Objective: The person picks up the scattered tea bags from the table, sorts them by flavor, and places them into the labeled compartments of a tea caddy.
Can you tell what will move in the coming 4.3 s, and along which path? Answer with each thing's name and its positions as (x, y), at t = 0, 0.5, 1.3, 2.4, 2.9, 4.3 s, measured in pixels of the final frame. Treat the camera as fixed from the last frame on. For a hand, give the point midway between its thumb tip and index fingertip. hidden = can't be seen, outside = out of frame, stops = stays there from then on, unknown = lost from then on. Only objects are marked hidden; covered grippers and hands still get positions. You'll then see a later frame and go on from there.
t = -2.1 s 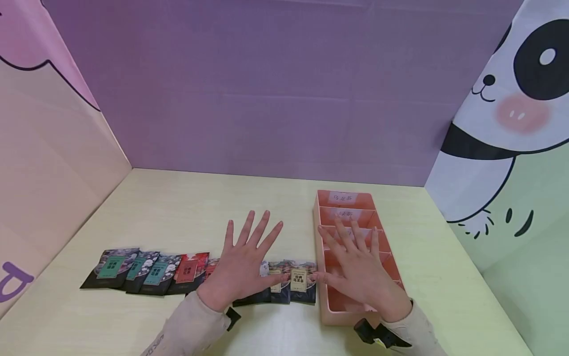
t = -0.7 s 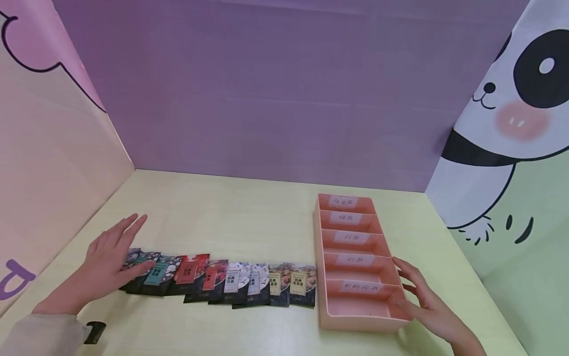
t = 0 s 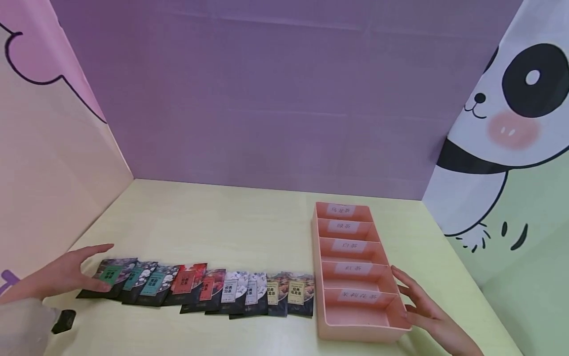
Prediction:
green-label tea bag: (108, 278) (106, 280) (95, 284) (190, 227) (241, 222) (338, 215)
left hand: (110, 263) (111, 271) (84, 262) (173, 208) (222, 205) (323, 204)

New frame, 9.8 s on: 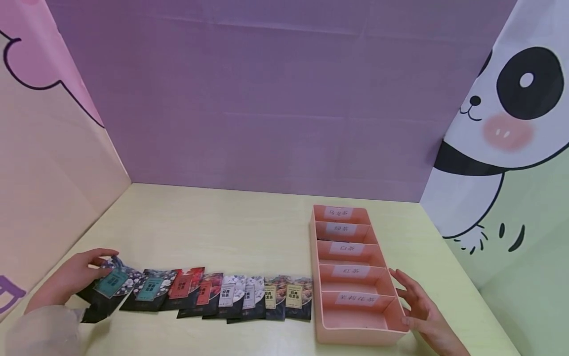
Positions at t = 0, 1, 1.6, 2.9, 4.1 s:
teal-label floral tea bag: (111, 284) (152, 251) (192, 237) (292, 245) (342, 288)
left hand: (113, 257) (139, 234) (174, 223) (268, 234) (320, 277)

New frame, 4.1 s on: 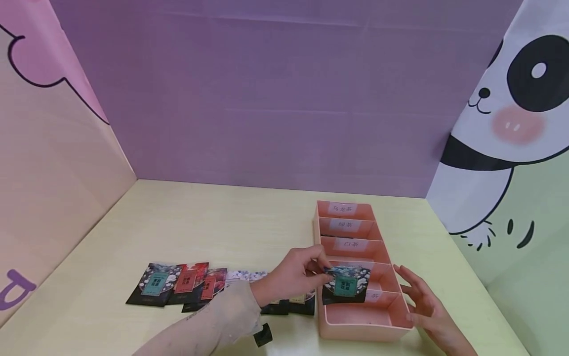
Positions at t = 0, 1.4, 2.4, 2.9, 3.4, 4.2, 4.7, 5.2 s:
teal-label floral tea bag: (345, 285) (350, 316) stops
left hand: (323, 273) (328, 314) (320, 322) (292, 286) (232, 239) (153, 248) (154, 270) (149, 270)

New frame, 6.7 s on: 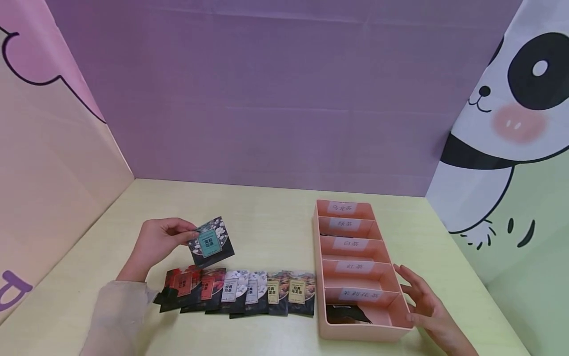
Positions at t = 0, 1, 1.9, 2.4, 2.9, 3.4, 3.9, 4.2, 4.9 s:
teal-label floral tea bag: (210, 242) (310, 248) (373, 321) (384, 320) (378, 316) stops
left hand: (191, 229) (287, 237) (355, 315) (360, 327) (358, 333) (345, 329) (298, 281) (252, 243) (186, 249)

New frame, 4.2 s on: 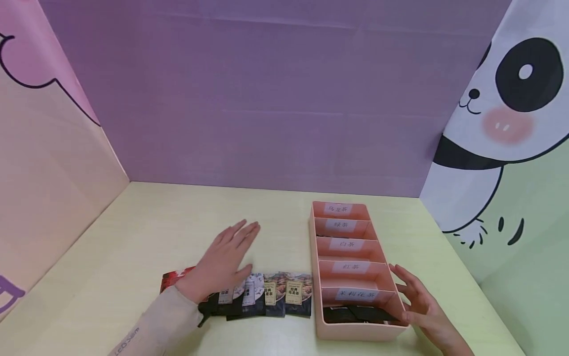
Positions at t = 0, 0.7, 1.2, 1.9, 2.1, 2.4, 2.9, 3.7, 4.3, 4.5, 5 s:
red-label tea bag: (172, 279) (172, 279) (176, 289) (178, 282) (178, 280) (190, 267) (226, 247) (286, 232) (331, 246) (339, 250) (345, 270)
left hand: (249, 244) (182, 252) (173, 283) (173, 273) (172, 268) (180, 253) (213, 232) (268, 221) (313, 234) (323, 242) (325, 271)

